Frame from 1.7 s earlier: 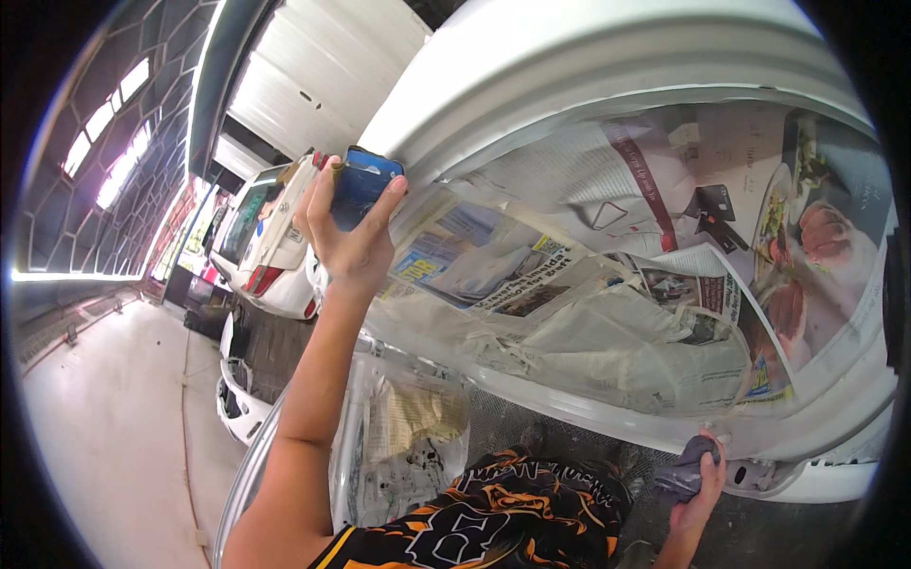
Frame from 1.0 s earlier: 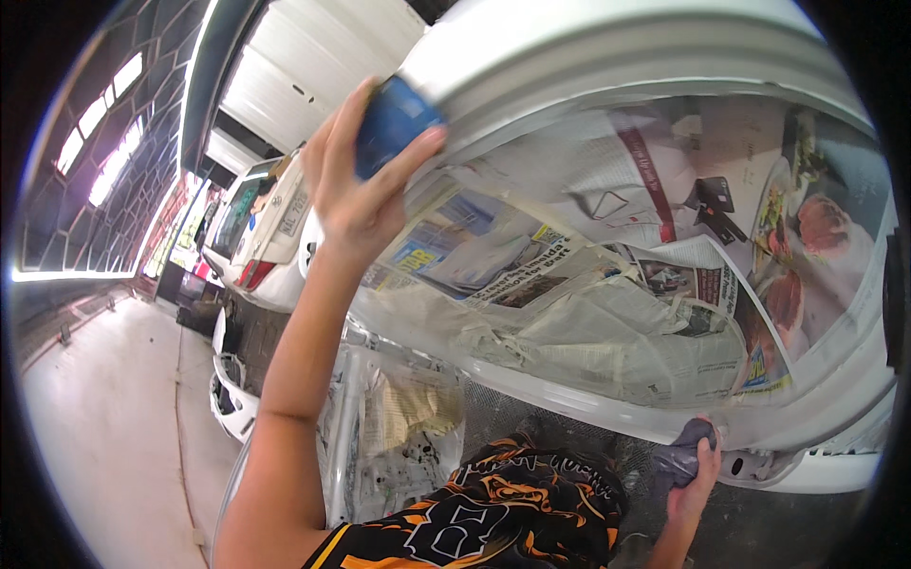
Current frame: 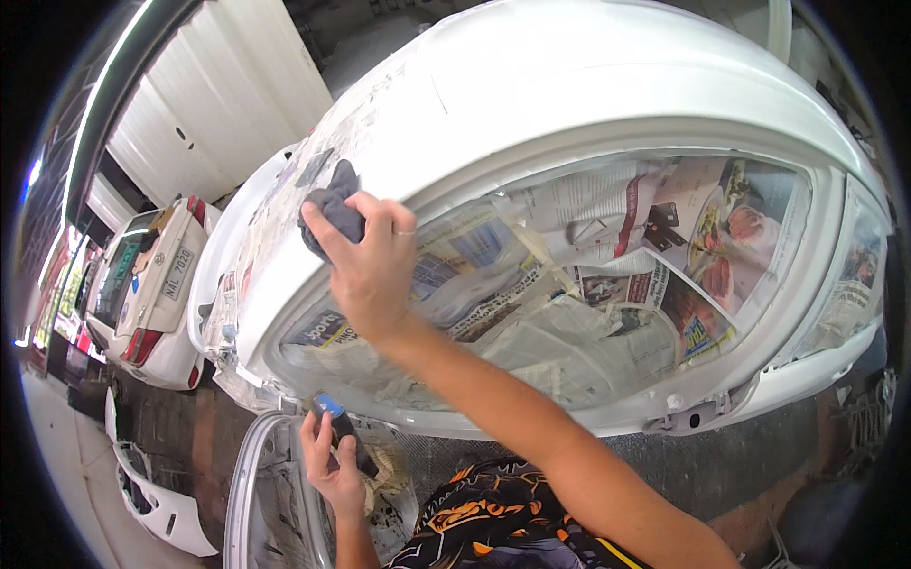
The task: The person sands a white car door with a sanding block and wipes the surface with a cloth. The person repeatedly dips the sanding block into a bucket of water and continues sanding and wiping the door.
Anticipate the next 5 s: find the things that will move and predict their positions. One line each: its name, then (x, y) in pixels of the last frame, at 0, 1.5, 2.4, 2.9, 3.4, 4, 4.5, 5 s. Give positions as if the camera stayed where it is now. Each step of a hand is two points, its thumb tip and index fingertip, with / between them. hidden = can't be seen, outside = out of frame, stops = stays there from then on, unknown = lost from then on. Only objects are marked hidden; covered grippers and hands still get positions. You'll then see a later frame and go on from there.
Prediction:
blue sanding block with sandpaper: (340, 432) (359, 355) (424, 368) (388, 184) (323, 225) (424, 185) (438, 159) (428, 179)
dark grey cloth: (332, 211) (499, 394) (488, 414) (580, 369) (657, 416) (657, 423) (645, 407) (647, 420)
left hand: (348, 439)/(330, 417) (321, 346)/(337, 298) (424, 390)/(447, 366) (364, 235)/(401, 206) (320, 252)/(348, 224) (428, 201)/(480, 192) (416, 200)/(457, 182) (419, 201)/(472, 185)
right hand: (341, 237)/(307, 202) (536, 345)/(499, 350) (458, 385)/(448, 363) (603, 312)/(572, 320) (692, 379)/(673, 370) (679, 401)/(664, 391) (668, 383)/(651, 377) (670, 396)/(654, 389)

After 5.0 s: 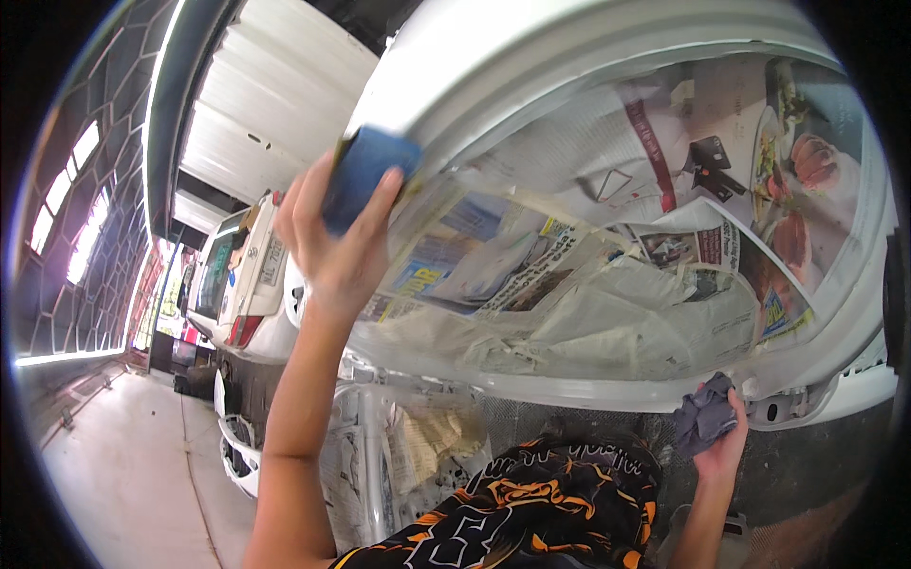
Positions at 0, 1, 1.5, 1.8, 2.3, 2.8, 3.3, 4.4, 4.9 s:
blue sanding block with sandpaper: (369, 178) (411, 362) (375, 389) (342, 286) (380, 163) (373, 170) (271, 126) (442, 407) (469, 412)
dark grey cloth: (705, 414) (666, 177) (375, 178) (638, 104) (679, 447) (692, 407) (666, 407) (351, 251) (431, 121)
left hand: (379, 195)/(404, 174) (426, 384)/(405, 350) (384, 399)/(363, 372) (373, 309)/(352, 290) (392, 193)/(410, 175) (383, 194)/(404, 172) (296, 152)/(237, 102) (446, 419)/(436, 395) (481, 429)/(468, 406)
right hand: (734, 388)/(718, 376) (636, 204)/(714, 145) (381, 203)/(336, 171) (599, 105)/(640, 47) (676, 440)/(683, 428) (692, 402)/(697, 388) (703, 384)/(679, 374) (345, 300)/(336, 295) (480, 144)/(394, 138)

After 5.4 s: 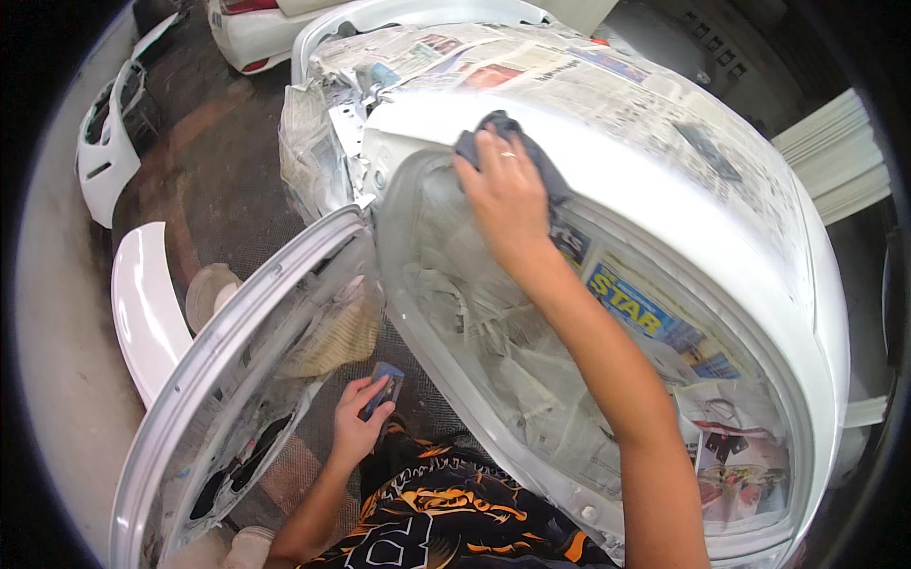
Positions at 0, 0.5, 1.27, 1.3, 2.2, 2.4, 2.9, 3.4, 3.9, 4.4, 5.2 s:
blue sanding block with sandpaper: (382, 390) (378, 387) (439, 371) (440, 366) (445, 354) (484, 371) (550, 436) (519, 459) (426, 461) (353, 454) (308, 554)
dark grey cloth: (510, 154) (405, 131) (783, 358) (785, 358) (806, 396) (819, 471) (805, 523) (822, 457) (767, 295) (485, 445) (485, 553)
left hand: (391, 408)/(384, 380) (387, 404)/(378, 375) (448, 391)/(441, 349) (447, 389)/(441, 347) (451, 362)/(456, 325) (493, 370)/(504, 336) (540, 448)/(565, 416) (513, 472)/(533, 440) (430, 474)/(430, 440) (357, 462)/(353, 437) (317, 547)/(309, 538)
right hand: (472, 179)/(462, 159) (381, 158)/(377, 150) (767, 375)/(784, 340) (765, 376)/(784, 341) (782, 402)/(801, 388) (807, 475)/(826, 467) (804, 521)/(816, 517) (812, 454)/(830, 439) (727, 275)/(735, 252) (484, 453)/(483, 442) (493, 534)/(490, 535)

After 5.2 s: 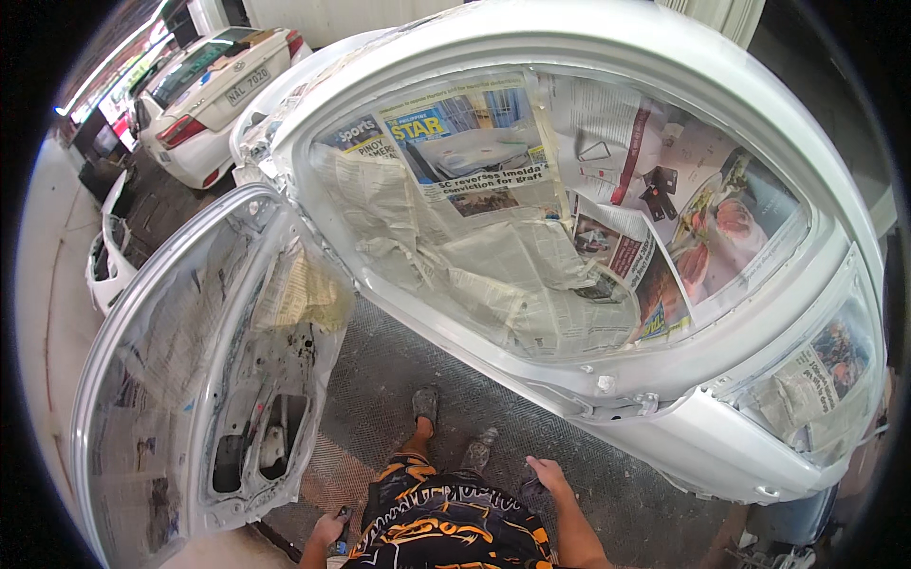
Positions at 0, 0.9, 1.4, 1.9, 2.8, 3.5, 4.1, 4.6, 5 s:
blue sanding block with sandpaper: (342, 529) outside outside outside outside outside outside outside outside
dark grey cloth: (532, 488) (332, 491) (163, 561) (159, 566) outside outside outside (158, 555) (147, 544)
white car door: (221, 363) (221, 363) (221, 363) (170, 423) (174, 453) (193, 475) (187, 459) (186, 432) (186, 427)
left hand: (347, 517)/(342, 514) (329, 553)/(331, 556) outside outside outside outside outside outside outside
right hand: (529, 460)/(532, 466) (321, 508)/(326, 496) (161, 565)/(149, 554) unknown

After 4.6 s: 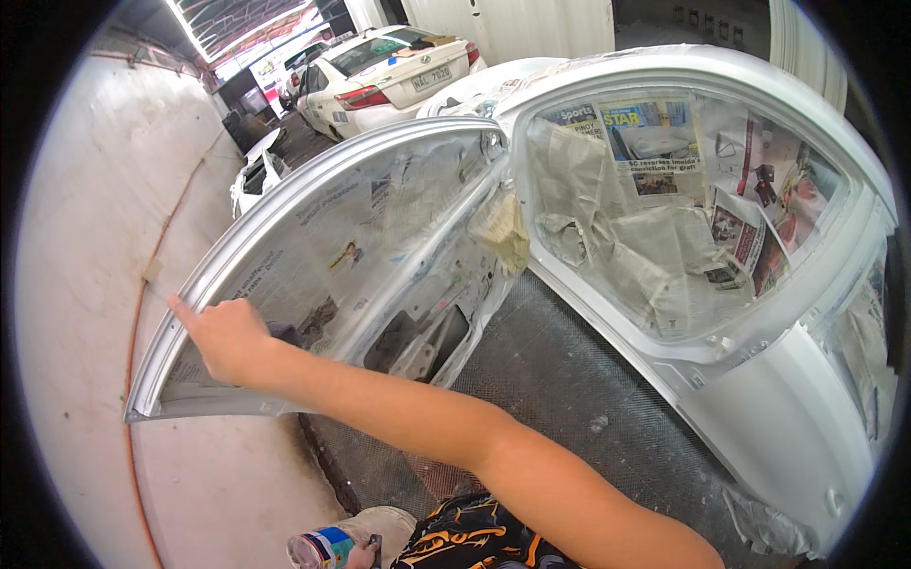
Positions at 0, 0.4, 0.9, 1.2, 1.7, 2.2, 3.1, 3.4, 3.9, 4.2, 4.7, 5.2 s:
blue sanding block with sandpaper: (374, 551) outside outside outside outside outside (355, 539) (349, 539) (245, 478) (89, 394) (86, 350) (94, 356)
dark grey cloth: (285, 337) (259, 342) (259, 343) (260, 338) (260, 340) (259, 343) (265, 330) (263, 338) (252, 355) (256, 353) (235, 370) (222, 502)
white car door: (370, 277) (368, 278) (366, 275) (366, 276) (338, 299) (271, 362) (198, 437) (186, 447) (172, 459) (178, 467) (158, 481) (158, 481)
left hand: (375, 544)/(372, 543) (411, 566)/(409, 568) outside (394, 564)/(391, 565) (409, 568)/outside (415, 563)/(414, 563) (352, 530)/(348, 525) (345, 530)/(343, 525) (252, 483)/(235, 476) (101, 395)/(79, 396) (83, 341)/(60, 339) (85, 345)/(64, 338)
right hand: (217, 353)/(181, 293) (204, 352)/(172, 296) (204, 351)/(171, 296) (208, 354)/(175, 297) (222, 338)/(186, 287) (228, 324)/(193, 274) (241, 312)/(201, 256) (240, 320)/(200, 259) (228, 335)/(193, 271) (227, 331)/(194, 268) (211, 351)/(168, 284) (209, 487)/(178, 419)

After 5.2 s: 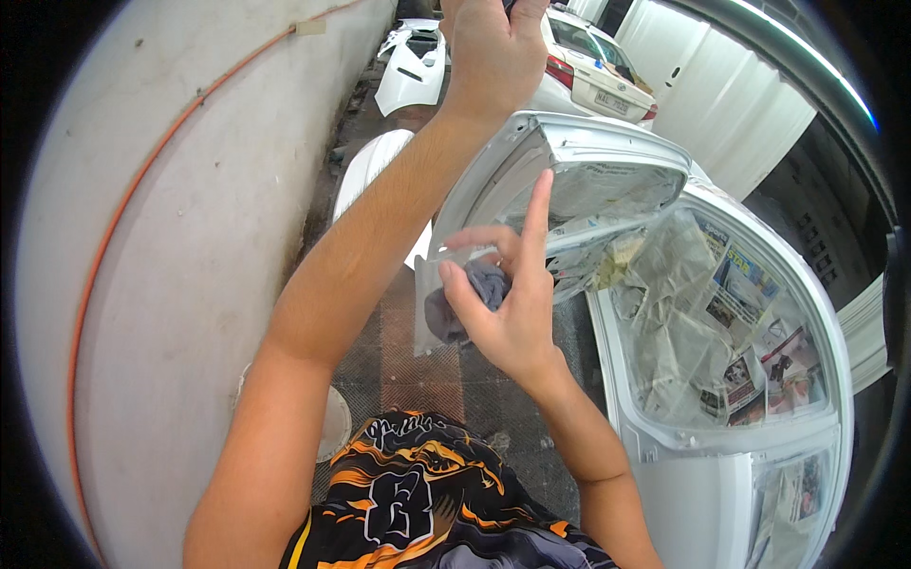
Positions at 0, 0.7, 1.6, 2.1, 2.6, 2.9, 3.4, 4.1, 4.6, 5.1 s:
blue sanding block with sandpaper: (510, 6) (518, 10) (519, 10) (524, 5) (526, 8) (529, 7) (525, 17) (523, 14) (514, 17) (508, 12)
dark grey cloth: (467, 300) (445, 266) (449, 280) (456, 289) (477, 258) (488, 260) (546, 242) (527, 240) (515, 242) (505, 234)
white car door: (558, 220) (558, 220) (558, 220) (558, 220) (558, 220) (558, 220) (558, 220) (558, 220) (517, 201) (510, 190)
left hand: outside outside outside outside (550, 3)/outside (552, 2)/outside (552, 2)/outside (550, 6)/outside (543, 8)/outside (529, 12)/outside
right hand: (450, 268)/(549, 178) (432, 236)/(547, 162) (438, 243)/(544, 166) (450, 239)/(491, 164) (468, 224)/(542, 155) (476, 225)/(547, 149) (552, 230)/(544, 136) (542, 229)/(539, 136) (525, 236)/(529, 132) (507, 219)/(514, 110)

